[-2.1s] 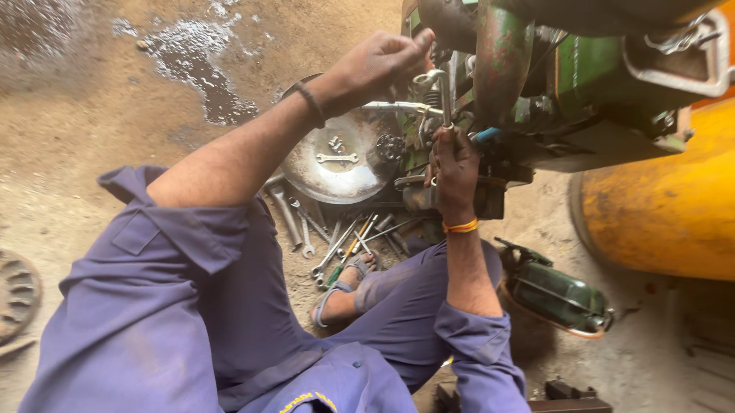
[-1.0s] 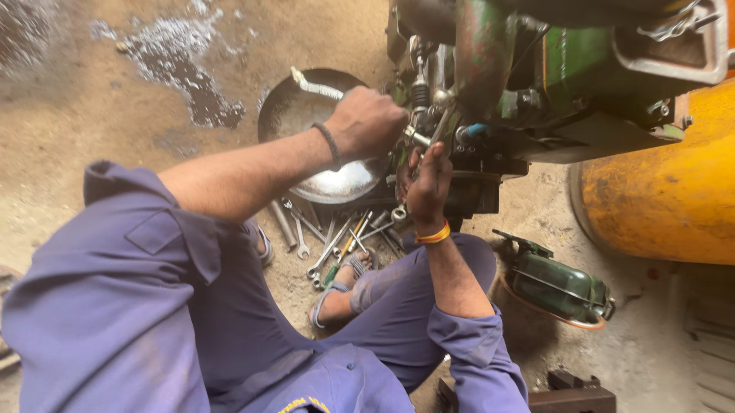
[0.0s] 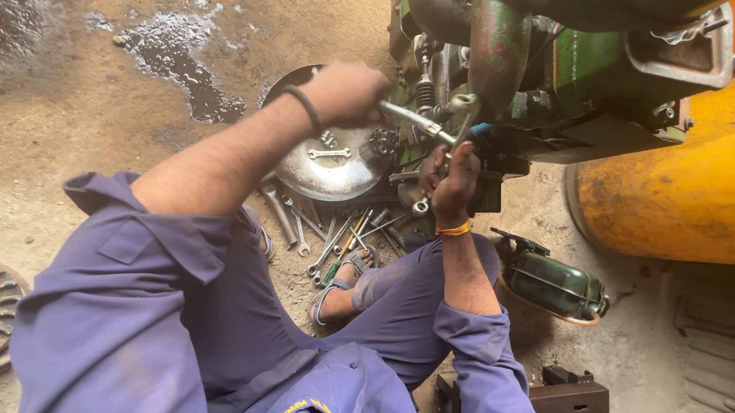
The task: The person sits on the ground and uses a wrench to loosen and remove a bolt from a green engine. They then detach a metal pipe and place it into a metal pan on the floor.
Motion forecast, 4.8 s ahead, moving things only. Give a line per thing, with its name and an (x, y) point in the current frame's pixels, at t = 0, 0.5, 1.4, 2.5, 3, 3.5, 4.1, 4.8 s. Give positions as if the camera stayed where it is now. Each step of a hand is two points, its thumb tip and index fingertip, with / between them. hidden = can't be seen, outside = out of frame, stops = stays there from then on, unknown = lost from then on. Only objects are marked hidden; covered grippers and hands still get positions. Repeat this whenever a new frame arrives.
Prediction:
bent metal fuel pipe with braided hose: (436, 132) (436, 126) (448, 132) (440, 135) (442, 138) (434, 118) (405, 143) (375, 168)
left hand: (380, 118)/(372, 107) (376, 99)/(366, 89) (394, 72)/(388, 59) (402, 100)/(385, 74) (396, 107)/(376, 78) (379, 96)/(382, 86) (385, 84)/(388, 86) (392, 134)/(393, 126)
right hand: (471, 147)/(439, 166) (466, 146)/(428, 141) (445, 146)/(434, 150) (457, 135)/(442, 160) (426, 144)/(433, 145) (449, 132)/(439, 140) (385, 159)/(386, 154) (381, 167)/(366, 160)

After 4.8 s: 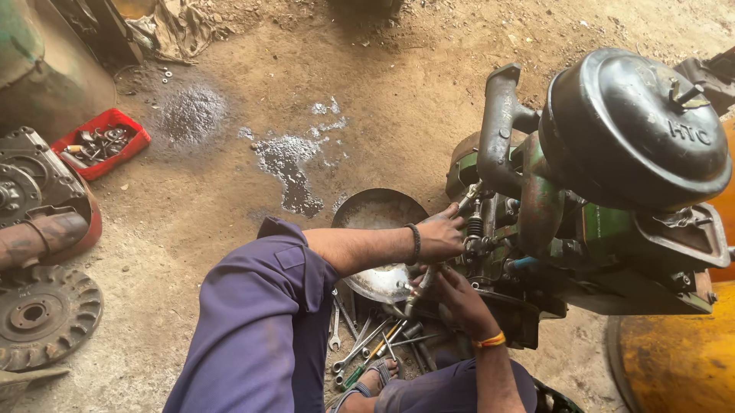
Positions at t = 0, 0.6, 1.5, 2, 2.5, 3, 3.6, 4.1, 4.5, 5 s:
bent metal fuel pipe with braided hose: (427, 279) (422, 286) (431, 276) (427, 276) (428, 280) (431, 288) (424, 285) (418, 263) (406, 277) (422, 287)
left hand: (446, 255)/(447, 249) (446, 255)/(454, 247) (441, 215)/(439, 208) (461, 215)/(457, 204) (465, 218)/(468, 212) (459, 240)/(466, 235) (461, 253)/(454, 242) (453, 246)/(457, 243) (445, 263)/(454, 264) (456, 244)/(466, 238)
right hand: (437, 277)/(422, 270) (434, 272)/(428, 266) (432, 264)/(423, 270) (425, 267)/(418, 268) (437, 261)/(424, 259) (453, 259)/(439, 270) (446, 261)/(428, 259) (430, 272)/(430, 256) (416, 270)/(413, 263) (433, 263)/(424, 259)

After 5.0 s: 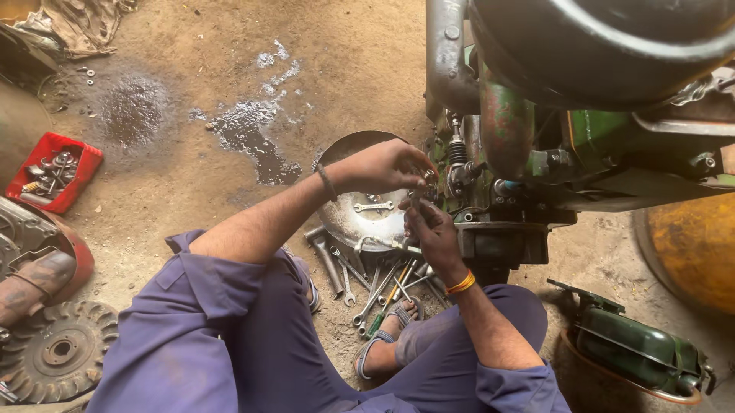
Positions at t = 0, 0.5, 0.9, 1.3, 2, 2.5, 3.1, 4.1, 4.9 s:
bent metal fuel pipe with braided hose: (402, 241) (407, 244) (407, 242) (407, 249) (417, 247) (421, 238) (418, 246) stops
left hand: (425, 187)/(437, 176) (429, 183)/(427, 175) (437, 186)/(426, 175) (432, 185)/(442, 173) (426, 215)/(444, 216) (432, 213)/(440, 209) (437, 191)/(438, 207) (427, 197)/(436, 202) (427, 197)/(439, 209)
right hand: (409, 211)/(401, 208) (412, 210)/(403, 208) (414, 205)/(407, 204) (412, 204)/(406, 206) (411, 213)/(410, 203) (411, 210)/(412, 197) (413, 211)/(412, 203) stops

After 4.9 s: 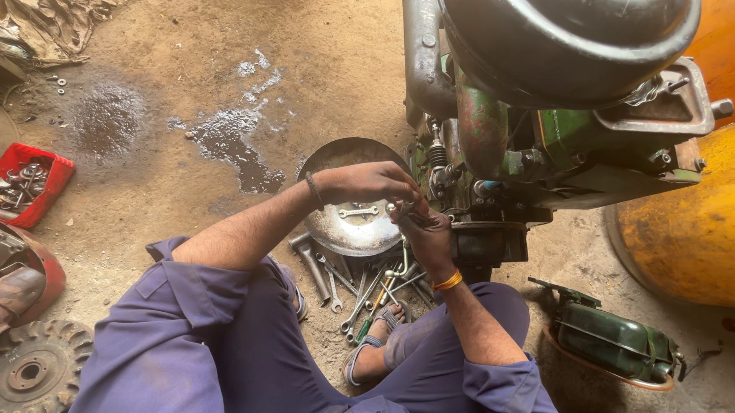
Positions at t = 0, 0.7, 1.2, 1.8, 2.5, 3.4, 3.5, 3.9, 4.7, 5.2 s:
bent metal fuel pipe with braided hose: (405, 250) (405, 248) (394, 227) (395, 220) (377, 215) (388, 158) (392, 158) (398, 161) (395, 163) (391, 174)
left hand: (410, 197)/(423, 209) (410, 190)/(423, 204) (400, 178)/(382, 186) (383, 235)/(381, 231) (375, 222)/(370, 211) (372, 134)/(385, 123) (374, 138)/(389, 140) (377, 143)/(394, 138) (375, 147)/(398, 143) (371, 164)/(397, 161)
right hand: (397, 215)/(397, 207) (397, 214)/(398, 205) (409, 209)/(402, 193) (416, 206)/(418, 200) (385, 242)/(387, 218) (413, 204)/(413, 195) (409, 209)/(409, 200) (407, 212)/(407, 204) (400, 217)/(395, 208) (388, 231)/(392, 215)

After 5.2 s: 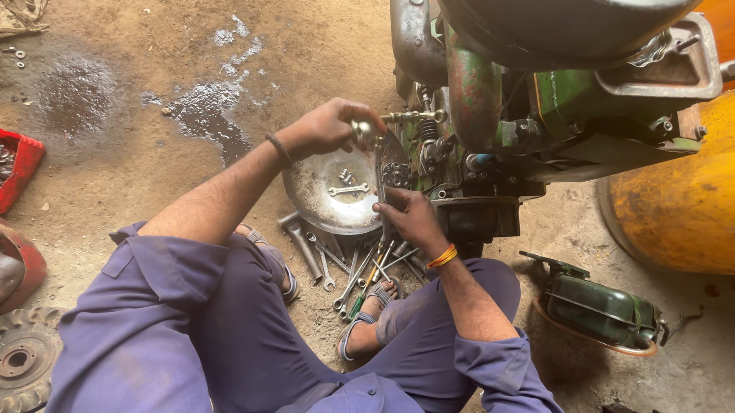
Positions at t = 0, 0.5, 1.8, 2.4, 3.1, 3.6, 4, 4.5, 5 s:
bent metal fuel pipe with braided hose: (379, 147) (372, 158) (370, 176) (373, 171) (379, 179) (386, 161) (388, 161) (386, 165) (388, 168)
left hand: (357, 137)/(384, 133) (357, 135)/(363, 133) (380, 170)/(388, 180) (390, 166)/(390, 178) (398, 167)/(393, 191) (396, 172)/(393, 170) (396, 171)/(395, 157) (395, 176)/(388, 183) (402, 173)/(391, 187)
right hand: (377, 207)/(381, 191) (390, 207)/(397, 190) (422, 175)/(425, 156) (448, 168)/(440, 156) (451, 164)/(443, 161) (450, 163)/(436, 156) (446, 165)/(433, 153) (427, 178)/(425, 150) (425, 174)/(424, 151)

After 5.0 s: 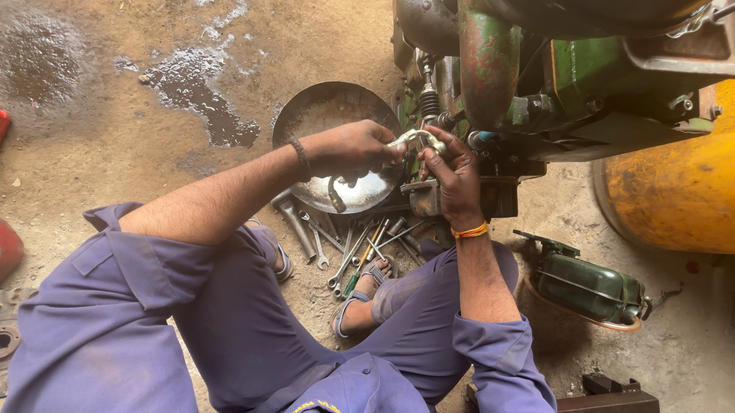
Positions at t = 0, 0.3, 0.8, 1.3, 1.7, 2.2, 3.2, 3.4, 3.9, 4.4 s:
bent metal fuel pipe with braided hose: (388, 145) (386, 142) (376, 134) (373, 130) (384, 127) (381, 129) (358, 136) (358, 135) (356, 134) (359, 146)
left hand: (403, 150)/(391, 166) (404, 115)/(398, 156) (397, 99)/(400, 131) (384, 93)/(389, 112) (384, 97)/(387, 115) (384, 112)/(387, 130) (375, 112)/(364, 132) (375, 112)/(362, 132) (373, 110)/(359, 132) (378, 125)/(365, 142)
right hand: (426, 152)/(426, 127) (411, 160)/(408, 147) (381, 201)/(373, 181) (391, 179)/(390, 166) (407, 163)/(418, 152) (396, 160)/(407, 155) (381, 183)/(379, 168) (382, 184)/(378, 167) (386, 183)/(381, 167) (374, 203)/(371, 194)

